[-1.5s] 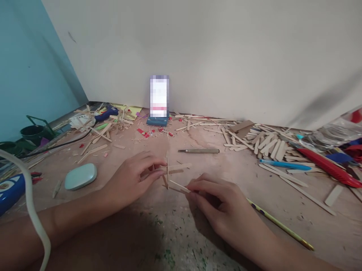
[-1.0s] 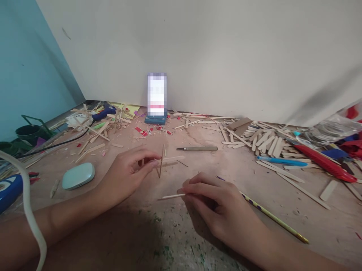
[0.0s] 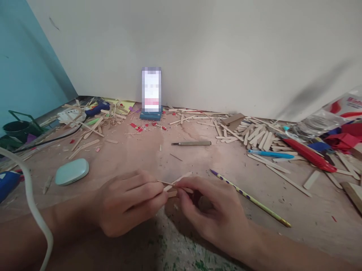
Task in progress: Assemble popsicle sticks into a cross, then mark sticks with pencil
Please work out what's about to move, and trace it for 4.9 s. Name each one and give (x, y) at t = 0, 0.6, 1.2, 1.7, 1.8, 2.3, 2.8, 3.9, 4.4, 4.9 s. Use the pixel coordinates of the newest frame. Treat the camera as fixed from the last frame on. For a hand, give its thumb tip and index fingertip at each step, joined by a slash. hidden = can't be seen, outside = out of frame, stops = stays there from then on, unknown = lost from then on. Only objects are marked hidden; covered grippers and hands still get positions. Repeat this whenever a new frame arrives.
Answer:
plain popsicle stick: (174, 193) (174, 193) (174, 193) (174, 193) (174, 193) (178, 199) (176, 198) (170, 194) stops
popsicle stick with a center slot: (167, 184) (169, 180) (160, 153) (161, 157) stops
popsicle stick with side notches: (180, 181) (181, 169) (183, 165) stops
yellow pencil with purple dots: (250, 198) (250, 198) (250, 198) (250, 198) (250, 198) (255, 200) (228, 202) (211, 191) (210, 182) (209, 189)
left hand: (155, 200)/(170, 198) (152, 199)/(162, 200) (147, 152)/(149, 151) (153, 159)/(156, 159) (156, 172)/(161, 176) (161, 193)/(164, 198) (151, 200)/(165, 207) (156, 215)/(162, 219) (156, 218)/(162, 220) (155, 215)/(162, 219)
right hand: (181, 192)/(173, 193) (192, 169)/(187, 172) (192, 160)/(187, 163) (199, 160)/(194, 161) (208, 158)/(202, 161) (230, 175)/(228, 179) (219, 169)/(211, 164) (180, 192)/(176, 192) (181, 188)/(180, 191) (180, 194)/(179, 198)

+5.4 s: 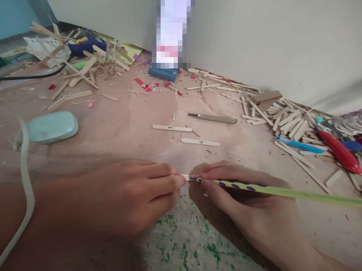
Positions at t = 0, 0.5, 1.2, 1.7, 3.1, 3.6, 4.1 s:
yellow pencil with purple dots: (280, 192) (279, 192) (275, 193) (274, 191) (271, 192) stops

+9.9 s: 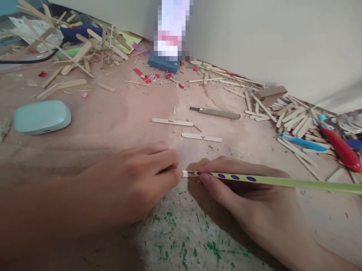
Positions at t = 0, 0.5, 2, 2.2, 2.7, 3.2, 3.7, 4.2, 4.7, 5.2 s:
right hand: (199, 173)/(193, 173) (201, 174)/(197, 179) (202, 175)/(198, 179) (202, 175)/(199, 181) (202, 174)/(197, 173) (203, 174)/(197, 173) (203, 176)/(198, 175) (203, 174)/(197, 173) (200, 175)/(194, 174) (200, 175)/(194, 174)

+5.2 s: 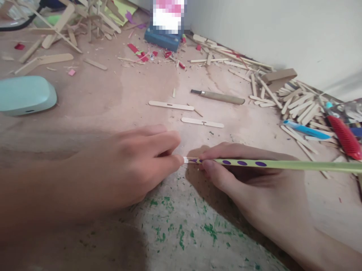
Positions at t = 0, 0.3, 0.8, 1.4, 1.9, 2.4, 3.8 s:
yellow pencil with purple dots: (285, 164) (284, 169) (285, 169) (283, 171) (284, 172) (283, 167) (281, 166)
left hand: (164, 160)/(168, 174) (165, 161)/(167, 177) (162, 162)/(167, 176) (163, 161)/(164, 177) (164, 160)/(165, 175) (160, 160)/(161, 178) (166, 161)/(162, 178)

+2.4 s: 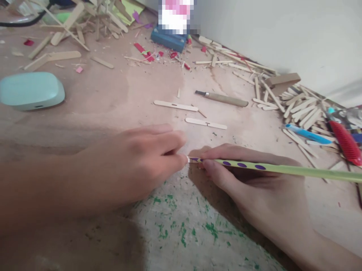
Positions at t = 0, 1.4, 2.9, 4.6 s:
plain popsicle stick: (191, 160) (191, 160) (192, 160) (195, 170)
yellow pencil with purple dots: (286, 169) (284, 168) (296, 164) (157, 195)
red utility knife: (346, 141) (346, 141) (346, 141) outside
left hand: (165, 159)/(164, 176) (170, 160)/(165, 176) (166, 162)/(169, 174) (222, 195)/(191, 185)
right hand: (204, 159)/(198, 159) (204, 158)/(197, 157) (207, 155)/(202, 154) (356, 130)/outside

